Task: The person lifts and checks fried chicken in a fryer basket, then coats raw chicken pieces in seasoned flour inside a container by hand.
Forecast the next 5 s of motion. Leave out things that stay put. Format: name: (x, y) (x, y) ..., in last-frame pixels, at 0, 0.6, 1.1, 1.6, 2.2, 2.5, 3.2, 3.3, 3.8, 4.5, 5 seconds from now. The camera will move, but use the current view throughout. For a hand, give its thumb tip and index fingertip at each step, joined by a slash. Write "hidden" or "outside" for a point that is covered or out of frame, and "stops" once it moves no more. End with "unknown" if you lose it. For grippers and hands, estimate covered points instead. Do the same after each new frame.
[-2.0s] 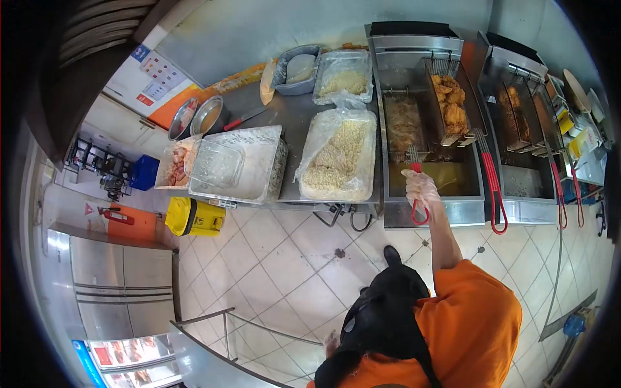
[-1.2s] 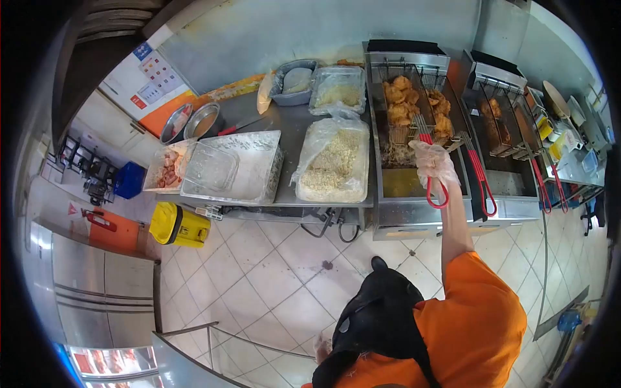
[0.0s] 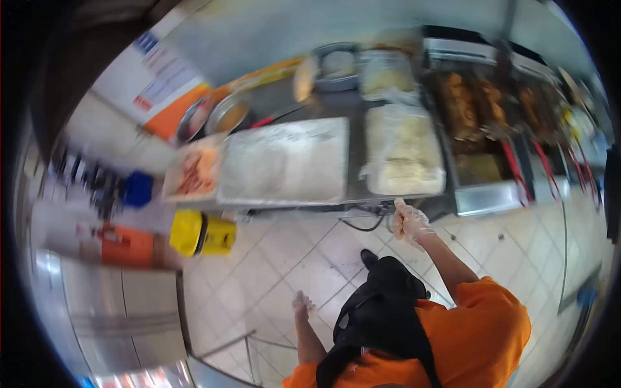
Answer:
batch of raw chicken pieces: (194, 173) (194, 173) (194, 173) (194, 173) (194, 173) (193, 175) (203, 180) (208, 182) (195, 175) (196, 177) (202, 182)
left hand: (300, 294)/(300, 292) (296, 345)/(303, 345) (174, 251)/(179, 250) (159, 180)/(163, 180) (173, 171)/(177, 170) (169, 170)/(171, 173) (182, 188)/(183, 189) (186, 189)/(188, 190) (173, 171)/(174, 169) (177, 169)/(180, 171) (178, 158)/(184, 160)
right hand: (399, 200)/(400, 222) (231, 180)/(234, 185) (188, 175)/(190, 180) (179, 165)/(187, 160) (194, 164)/(201, 161) (203, 159)/(211, 159) (193, 192)/(195, 193) (201, 197)/(201, 198) (183, 165)/(186, 162) (181, 162)/(189, 160) (192, 164)/(190, 160)

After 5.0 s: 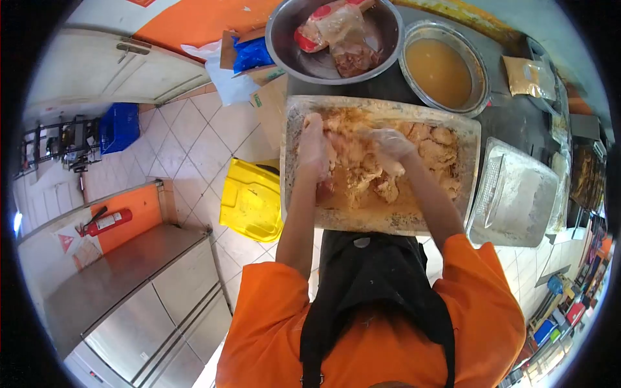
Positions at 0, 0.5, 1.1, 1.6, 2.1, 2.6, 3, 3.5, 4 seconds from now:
batch of raw chicken pieces: (353, 163) (355, 166) (357, 168) (357, 169) (361, 165) (363, 177) (356, 175) (354, 168) (360, 173)
left hand: (319, 120)/(331, 123) (347, 156)/(343, 146) (331, 124)/(328, 131) (344, 143)/(343, 149) (327, 118)/(313, 123) (321, 161)/(315, 168) (337, 174)/(333, 162) (314, 147)/(304, 156) (310, 165)/(313, 173)
right hand: (372, 145)/(356, 130) (369, 162)/(366, 146) (362, 131)/(350, 121) (364, 152)/(360, 142) (370, 124)/(366, 119) (389, 147)/(393, 144) (360, 159)/(343, 148) (351, 126)/(341, 120) (380, 143)/(366, 132)

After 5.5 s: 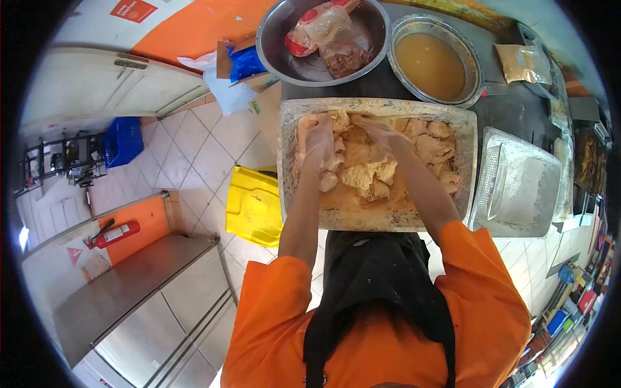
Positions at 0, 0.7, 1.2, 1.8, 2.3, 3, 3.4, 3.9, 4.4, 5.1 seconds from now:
batch of raw chicken pieces: (357, 168) (359, 171) (357, 169) (359, 170) (356, 175) (361, 176) (368, 170) (387, 168) (388, 175) (382, 165)
left hand: (330, 121)/(320, 129) (355, 151)/(350, 157) (333, 137)/(318, 133) (329, 151)/(331, 158) (331, 168)/(324, 153) (331, 160)/(330, 153) (326, 158)/(322, 149) (420, 90)/(409, 79) (434, 83)/(420, 84) (351, 168)/(356, 160)
right hand: (363, 140)/(361, 129) (366, 161)/(362, 149) (383, 129)/(375, 117) (386, 150)/(388, 148) (402, 163)/(405, 154) (397, 196)/(398, 191) (442, 167)/(449, 165) (451, 78)/(454, 76) (411, 165)/(417, 160) (432, 167)/(435, 164)

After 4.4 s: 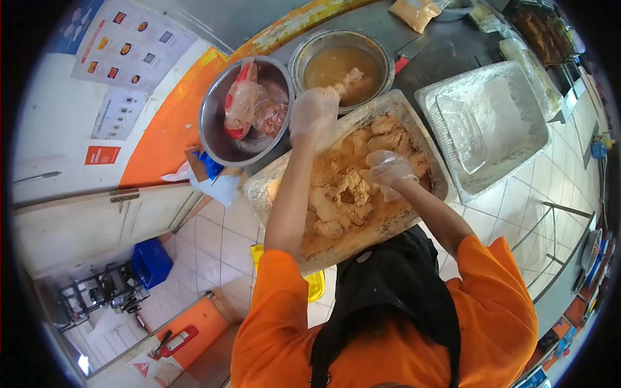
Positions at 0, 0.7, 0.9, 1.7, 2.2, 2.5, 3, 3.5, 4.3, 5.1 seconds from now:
batch of raw chicken pieces: (346, 197) (338, 192) (337, 194) (343, 192) (326, 210) (323, 211) (328, 210) (335, 197) (344, 77) (340, 79)
left hand: (332, 98)/(325, 106) (318, 207)/(319, 199) (312, 209)/(307, 198) (333, 80)/(328, 83) (292, 194)/(287, 190) (293, 201)/(287, 199) (300, 197)/(291, 190) (322, 189)/(308, 180) (335, 59)/(327, 64) (336, 225)/(330, 212)
right hand: (365, 175)/(372, 167) (377, 167)/(381, 162) (375, 108)/(376, 105) (379, 84)/(379, 84) (328, 190)/(330, 182) (341, 186)/(331, 176) (346, 179)/(342, 171) (342, 187)/(349, 175) (354, 57)/(354, 51) (365, 185)/(356, 177)

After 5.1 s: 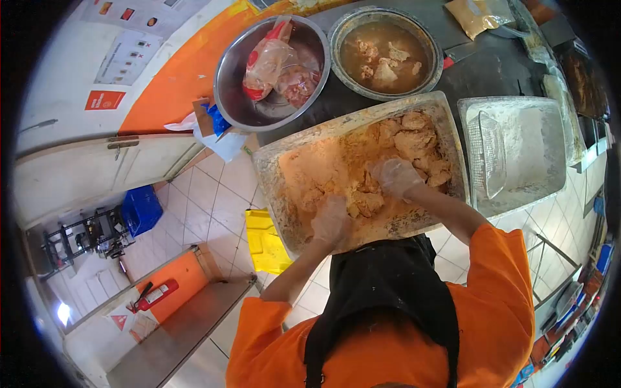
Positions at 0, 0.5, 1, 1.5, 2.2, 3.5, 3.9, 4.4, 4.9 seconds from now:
left hand: (346, 214)/(342, 199) (329, 215)/(323, 204) (334, 114)/(337, 102) (373, 44)/(362, 39) (300, 182)/(292, 172) (329, 208)/(317, 194) (354, 121)/(346, 97) (369, 29)/(361, 28) (322, 164)/(310, 153)
right hand: (384, 179)/(376, 169) (389, 171)/(396, 155) (389, 25)/(386, 23) (429, 98)/(424, 94) (323, 220)/(332, 217) (366, 186)/(365, 180) (421, 116)/(416, 105) (421, 48)/(416, 42) (373, 199)/(374, 198)

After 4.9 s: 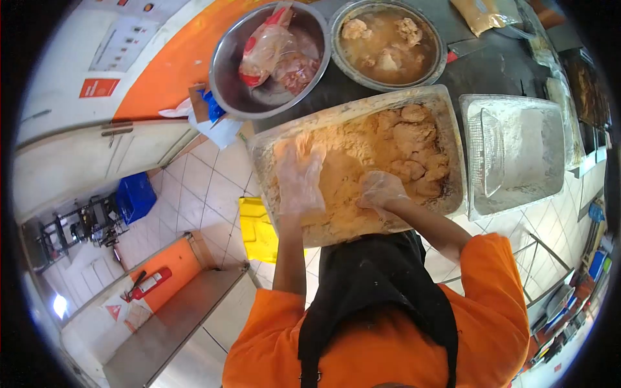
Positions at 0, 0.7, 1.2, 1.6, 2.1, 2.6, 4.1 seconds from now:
batch of raw chicken pieces: (387, 47) (387, 47) (378, 45) (374, 43) (383, 44) stops
left hand: (319, 153)/(307, 142) (299, 213)/(293, 206) (296, 215)/(290, 204) (300, 214)/(292, 203) (295, 220)/(287, 210) (287, 226)/(282, 215) (291, 213)/(288, 205)
right hand: (369, 191)/(370, 190) (380, 193)/(386, 184) (384, 38)/(398, 38) (374, 35)/(378, 36) (307, 177)/(323, 166) (328, 187)/(332, 190) (423, 21)/(424, 20)

